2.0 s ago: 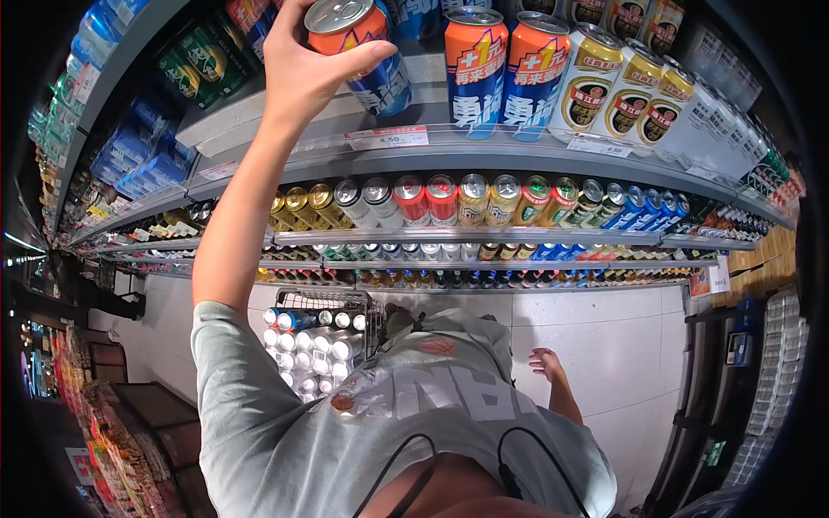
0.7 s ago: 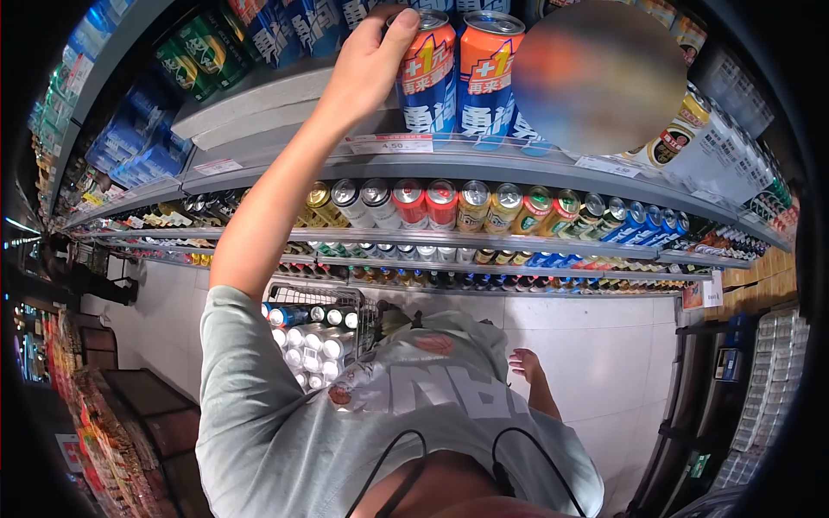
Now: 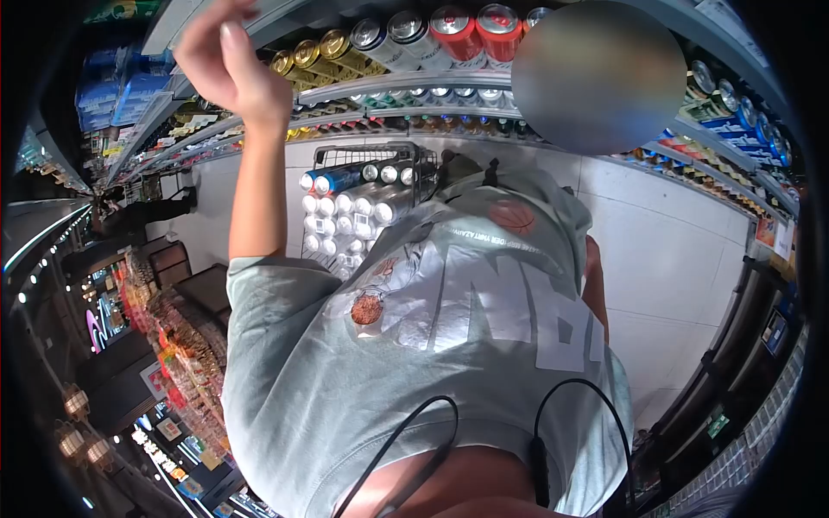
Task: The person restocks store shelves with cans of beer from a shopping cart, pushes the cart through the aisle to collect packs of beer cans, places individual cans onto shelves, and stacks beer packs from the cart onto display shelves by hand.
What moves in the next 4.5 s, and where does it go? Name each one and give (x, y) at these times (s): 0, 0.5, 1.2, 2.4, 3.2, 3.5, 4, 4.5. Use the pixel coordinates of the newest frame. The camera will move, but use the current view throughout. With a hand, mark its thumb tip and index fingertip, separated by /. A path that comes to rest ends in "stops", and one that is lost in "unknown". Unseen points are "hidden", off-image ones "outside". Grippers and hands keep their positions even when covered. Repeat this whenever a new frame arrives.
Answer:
orange and blue beer can: (337, 183) (337, 180) (335, 179) (218, 132) hidden outside outside outside
left hand: (229, 23)/(230, 5) (317, 183)/(315, 168) (333, 190)/(336, 168) (192, 179)/(154, 105) unknown
right hand: (581, 236)/(575, 231) (593, 236)/(586, 232) (597, 263)/(593, 254) (582, 191)/(578, 189) (579, 228)/(575, 225) (575, 224)/(571, 220) stops

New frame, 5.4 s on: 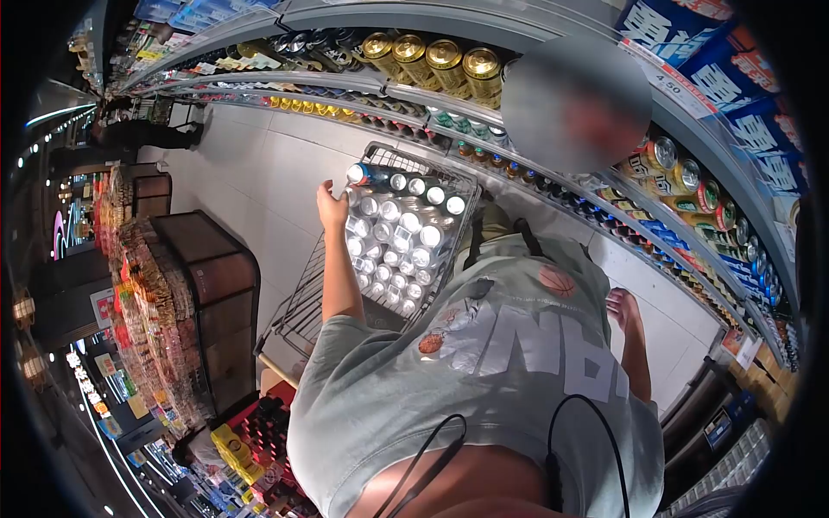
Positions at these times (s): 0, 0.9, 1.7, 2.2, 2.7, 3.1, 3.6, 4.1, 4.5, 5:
orange and blue beer can: (367, 175) (364, 162) outside outside outside outside outside hidden hidden hidden
wire shopping cart: (378, 259) (378, 259) (378, 259) (378, 259) (378, 259) (378, 259) (342, 277) (347, 276) (349, 281) (365, 294)
left hand: (344, 192)/(330, 181) (358, 175)/(350, 147) unknown
right hand: (618, 289)/(610, 292) (599, 300)/(586, 307) (615, 299)/(606, 308) (597, 314)/(585, 313) (609, 291)/(604, 290) (581, 239)/(577, 240) (454, 183)/(449, 167) (432, 174)/(435, 167) (443, 178)/(444, 174) (475, 196)/(478, 191)

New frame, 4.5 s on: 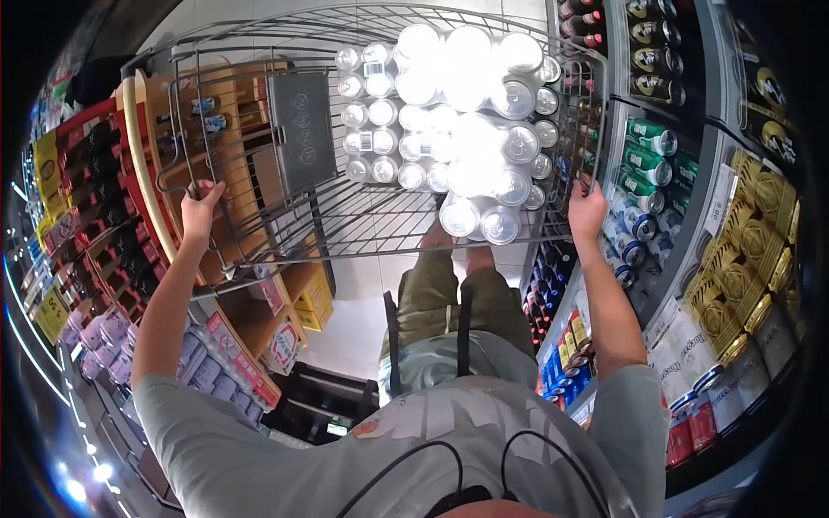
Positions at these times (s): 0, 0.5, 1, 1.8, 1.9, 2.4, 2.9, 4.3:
wire shopping cart: (376, 145) (368, 181) (358, 239) (362, 310) (366, 321) (379, 369) (388, 384) (385, 423)
left hand: (221, 185)/(213, 185) (225, 209)/(217, 212) (238, 254)/(231, 256) (259, 302)/(252, 301) (262, 307)/(256, 306) (284, 341)/(277, 342) (295, 357)/(289, 356) (326, 398)/(320, 396)
right hand: (578, 183)/(581, 179) (560, 228)/(565, 226) (548, 260)/(552, 258) (523, 312)/(527, 313) (522, 318)/(525, 319) (511, 348)/(515, 347) (493, 377)/(497, 375) (448, 412)/(449, 411)

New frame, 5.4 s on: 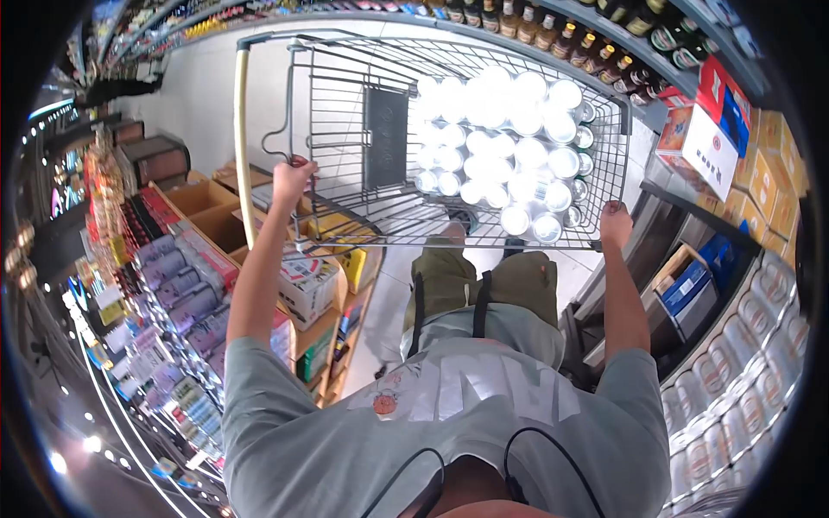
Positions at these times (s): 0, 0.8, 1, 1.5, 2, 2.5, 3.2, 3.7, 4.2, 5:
wire shopping cart: (440, 145) (550, 164) (564, 148) (580, 106) (595, 109) (573, 122) (572, 137) (572, 142) (575, 143) (729, 357)
shrink-wrapped six-pack of tall silver cans: (540, 192) (623, 217) (631, 215) (649, 197) (657, 201) (753, 310) (756, 425) (763, 404) (765, 402) (746, 392)
left hand: (315, 164)/(312, 169) (402, 122)/(393, 121) (413, 111)/(407, 113) (429, 95)/(418, 91) (441, 87)/(430, 86) (425, 93)/(416, 90) (418, 93)/(414, 95) (420, 92)/(415, 96) (423, 93)/(419, 96) (708, 317)/(721, 312)
right hand: (609, 204)/(611, 205) (593, 212)/(643, 206) (601, 214)/(658, 200) (612, 206)/(668, 188) (644, 222)/(689, 190) (728, 362)/(778, 286) unknown

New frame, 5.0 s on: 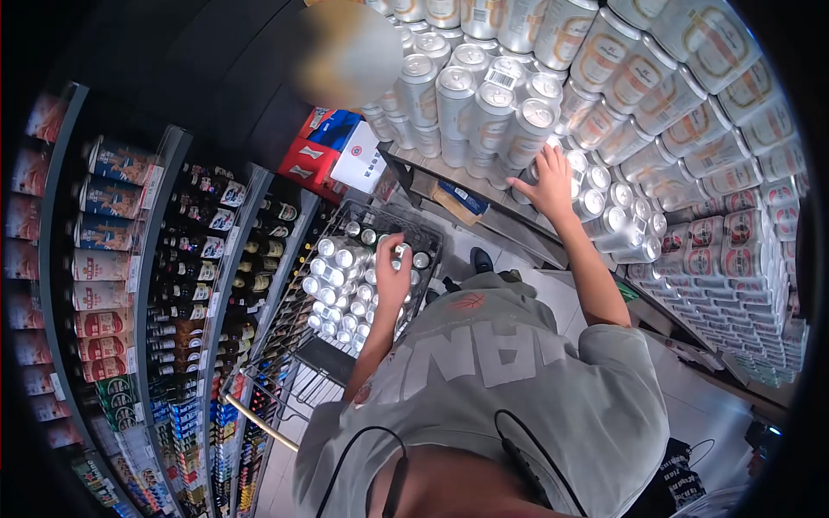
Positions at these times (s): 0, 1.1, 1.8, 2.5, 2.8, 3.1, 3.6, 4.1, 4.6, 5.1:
shrink-wrapped six-pack of tall silver cans: (412, 75) (412, 75) (412, 75) (412, 75) (412, 75) (412, 75) (412, 75) (412, 75) (393, 79) (405, 78)
left hand: (408, 252)/(401, 237) (451, 148)/(439, 131) (449, 157)/(451, 129) (451, 149)/(448, 129) (451, 151)/(443, 134) (448, 142)/(440, 133) (457, 149)/(439, 127) (453, 149)/(439, 132) (372, 126)/(353, 99) (381, 127)/(376, 107)
right hand: (513, 182)/(538, 151) (508, 171)/(536, 151) (507, 177)/(530, 161) (505, 174)/(535, 160) (505, 176)/(532, 161) (506, 173)/(530, 159) (508, 178)/(533, 160) (511, 176)/(532, 158) (415, 189)/(436, 145) (398, 154)/(439, 125)

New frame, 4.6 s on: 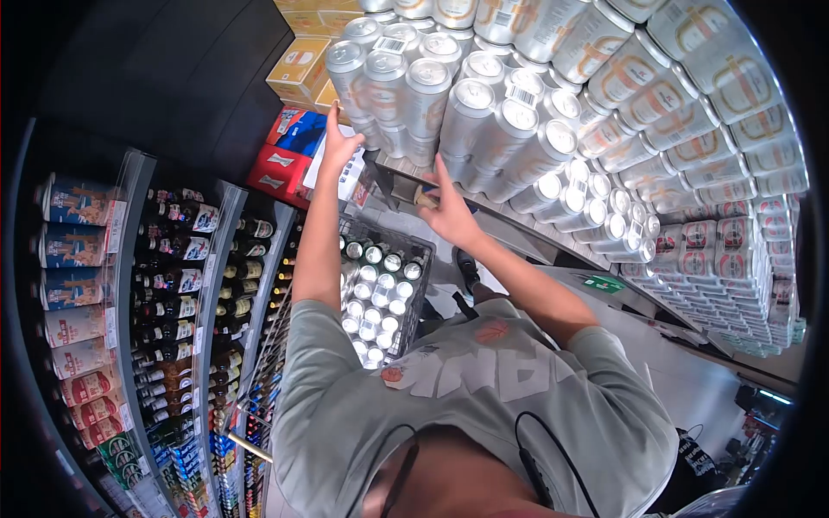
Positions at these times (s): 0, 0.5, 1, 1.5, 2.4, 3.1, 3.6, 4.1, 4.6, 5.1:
left hand: (360, 135)/(337, 106) (369, 136)/(363, 113) (372, 142)/(357, 115) (359, 132)/(354, 110) (367, 132)/(356, 117) (362, 140)/(360, 111) (364, 149)/(360, 119) (321, 255)/(331, 238) outside outside
right hand: (421, 210)/(442, 159) (397, 170)/(439, 136) (405, 192)/(435, 160) (404, 176)/(440, 138) (399, 159)/(407, 154) (459, 235)/(454, 215) (539, 210)/(539, 192) (513, 223)/(506, 216) (371, 318)/(347, 311) (339, 294)/(296, 307)

